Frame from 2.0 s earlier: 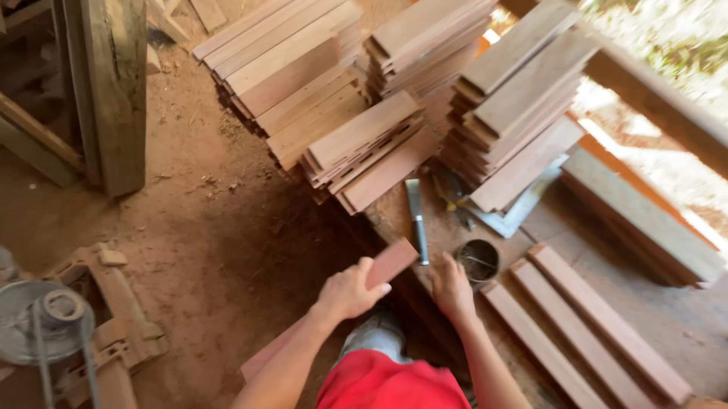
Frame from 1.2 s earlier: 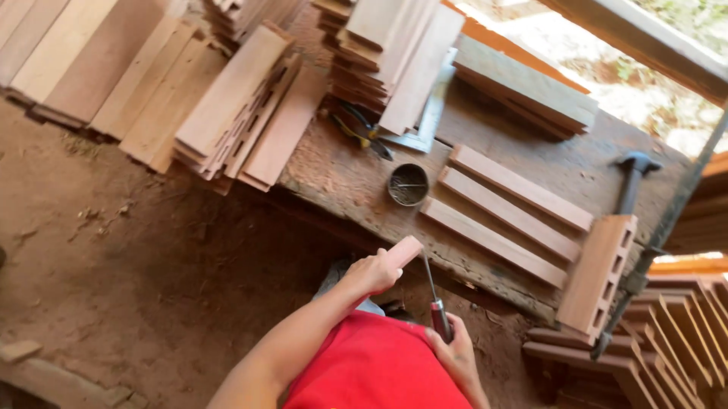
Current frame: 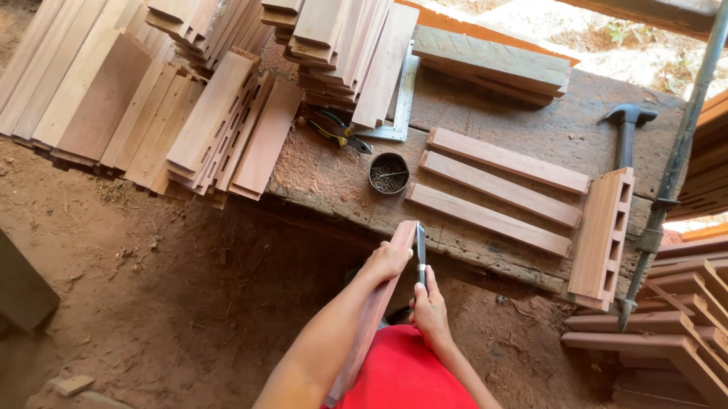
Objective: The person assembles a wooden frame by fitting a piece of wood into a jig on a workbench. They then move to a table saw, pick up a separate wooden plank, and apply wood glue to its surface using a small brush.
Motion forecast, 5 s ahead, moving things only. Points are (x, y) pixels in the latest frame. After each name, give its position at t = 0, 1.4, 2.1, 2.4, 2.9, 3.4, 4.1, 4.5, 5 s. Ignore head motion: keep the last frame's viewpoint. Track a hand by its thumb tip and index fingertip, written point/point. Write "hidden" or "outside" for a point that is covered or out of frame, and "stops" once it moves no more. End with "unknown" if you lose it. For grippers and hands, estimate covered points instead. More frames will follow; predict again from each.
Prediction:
reddish wooden slat: (370, 309) (362, 296) (337, 283) (376, 261) (385, 266) (386, 264) (301, 255) (275, 231) (449, 218)
chisel with black handle: (422, 261) (416, 258) (444, 287) (446, 303) (426, 271) (425, 270) (373, 213) (357, 183) (345, 185)
left hand: (408, 253)/(389, 255) (402, 248)/(383, 253) (388, 256)/(373, 251) (388, 265)/(375, 254) (392, 272)/(385, 263) (390, 271)/(384, 263) (322, 256)/(309, 236) (278, 202)/(272, 196) (387, 160)/(414, 169)
right hand: (421, 288)/(428, 269) (413, 279)/(423, 261) (448, 300)/(453, 281) (446, 326)/(454, 303) (423, 300)/(433, 277) (424, 292)/(433, 270) (384, 241)/(387, 221) (387, 228)/(384, 198) (433, 296)/(452, 273)

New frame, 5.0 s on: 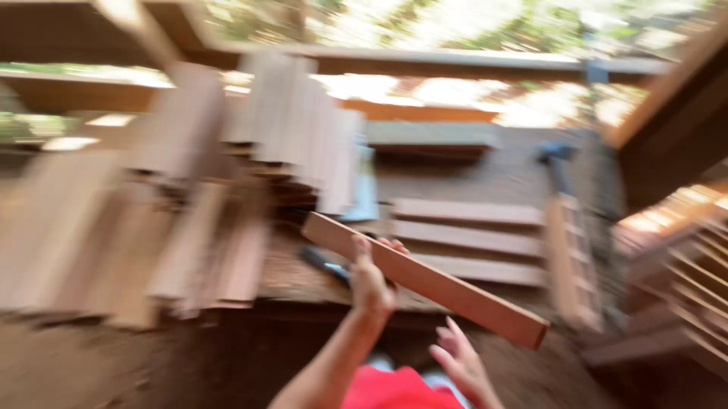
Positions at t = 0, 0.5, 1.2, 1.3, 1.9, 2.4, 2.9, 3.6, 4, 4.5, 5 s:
reddish wooden slat: (423, 279) outside outside outside outside (718, 303) (707, 323) (718, 315) (723, 311) outside (603, 343)
left hand: (356, 239)/(381, 242) (589, 337)/(579, 311) (579, 285)/(603, 263) (581, 283)/(604, 263) (576, 284)/(605, 265) (574, 295)/(599, 269) (580, 299)/(598, 274) (576, 303)/(588, 282) (575, 297)/(592, 278) (577, 295)/(595, 274) (480, 235)/(481, 227)
right hand: (436, 352)/(449, 323) outside outside/(725, 294) outside/(711, 287) (726, 288)/(681, 269) (682, 273)/(677, 255) (677, 271)/(676, 270) (684, 279)/(677, 267) (694, 281)/(682, 263) outside (575, 311)/(580, 309)

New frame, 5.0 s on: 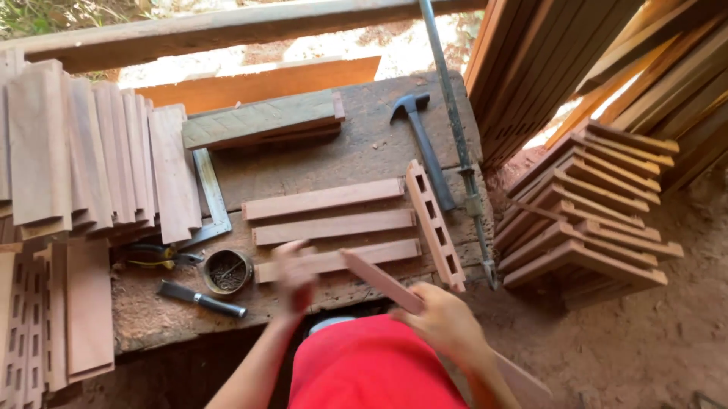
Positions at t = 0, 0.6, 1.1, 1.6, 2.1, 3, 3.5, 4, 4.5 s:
reddish wooden slat: (444, 324) (343, 300) (333, 290) stops
pale wooden slat: (323, 199) (323, 199) (323, 199) (307, 200) (309, 197) (508, 159) (467, 158) (493, 149) (523, 121)
left hand: (307, 253)/(307, 242) (297, 322)/(297, 298) (315, 247)/(309, 234) (295, 208)/(287, 190) (298, 202)/(322, 211) (463, 249)/(443, 247) (462, 245)/(446, 244) (473, 248)/(460, 246) (467, 249)/(457, 244)
right hand: (392, 317)/(405, 308) (349, 318)/(335, 285) (387, 322)/(395, 299) (439, 332)/(452, 320) (359, 270)/(357, 243) (441, 172)/(443, 151) (419, 166)/(418, 145) (416, 157)/(426, 148) (448, 129)/(460, 115)

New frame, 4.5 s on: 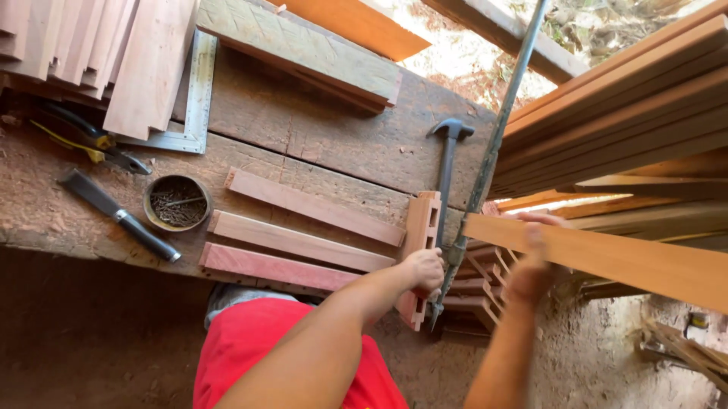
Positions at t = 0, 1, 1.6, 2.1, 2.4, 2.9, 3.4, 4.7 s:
pale wooden slat: (603, 256) (555, 347) (527, 273) (506, 230) (508, 219) (545, 235) (555, 233) (515, 224)
left hand: (438, 293)/(429, 282) (461, 321)/(454, 315) (437, 292)/(421, 283) (437, 291)/(419, 284) (438, 290)/(421, 286) (437, 289)/(427, 284) stops
right hand: (535, 220)/(548, 211) (561, 341)/(581, 321) (532, 269)/(539, 248) (511, 232)/(504, 211) (522, 228)/(509, 208) (496, 247)/(532, 208) (499, 213)/(495, 205) (495, 212)/(489, 204)

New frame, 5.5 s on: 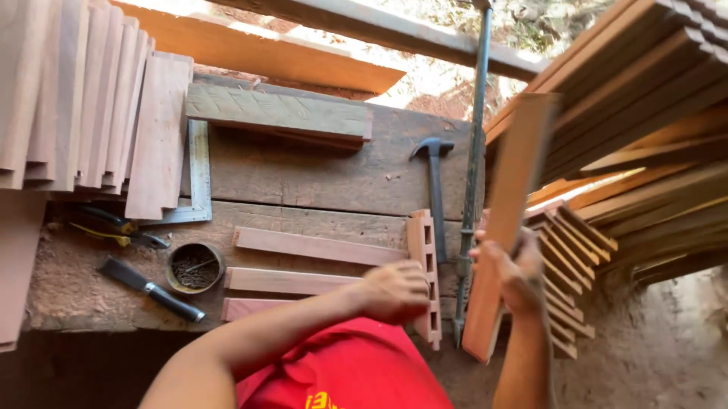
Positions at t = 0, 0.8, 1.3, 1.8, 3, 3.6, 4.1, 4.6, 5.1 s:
pale wooden slat: (508, 227) (317, 219) (309, 219) (309, 219) hidden hidden hidden hidden hidden
left hand: (425, 315)/(426, 302) (305, 236)/(310, 210) (340, 261)/(344, 239) outside outside/(291, 406) outside outside outside outside
right hand: (490, 243)/(499, 224) (389, 386)/(403, 369) unknown

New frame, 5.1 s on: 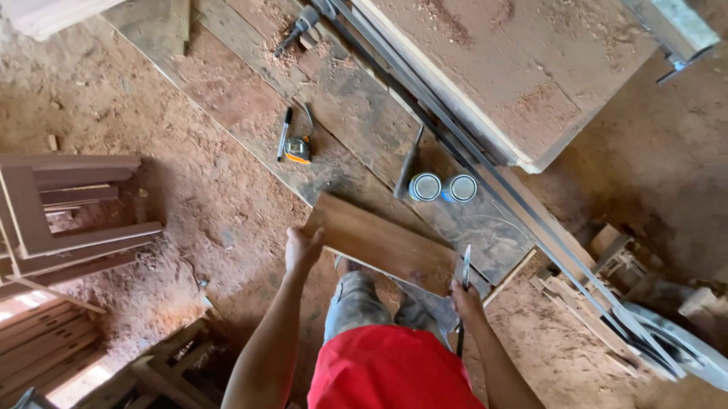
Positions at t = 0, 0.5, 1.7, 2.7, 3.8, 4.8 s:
wide wooden plank: (384, 244) (391, 252) (397, 265) stops
long thin metal blade tool: (464, 295) (481, 287) (474, 280) (488, 306) (477, 281) (508, 325)
left hand: (324, 230)/(302, 232) (389, 266)/(390, 254) (403, 269)/(403, 268) (402, 261)/(405, 265) (405, 258)/(403, 261) (405, 266)/(399, 263)
right hand: (451, 279)/(454, 284) (467, 270)/(469, 275) (472, 277)/(464, 253) (480, 283)/(474, 257) (467, 273)/(462, 253) (490, 309)/(492, 283)

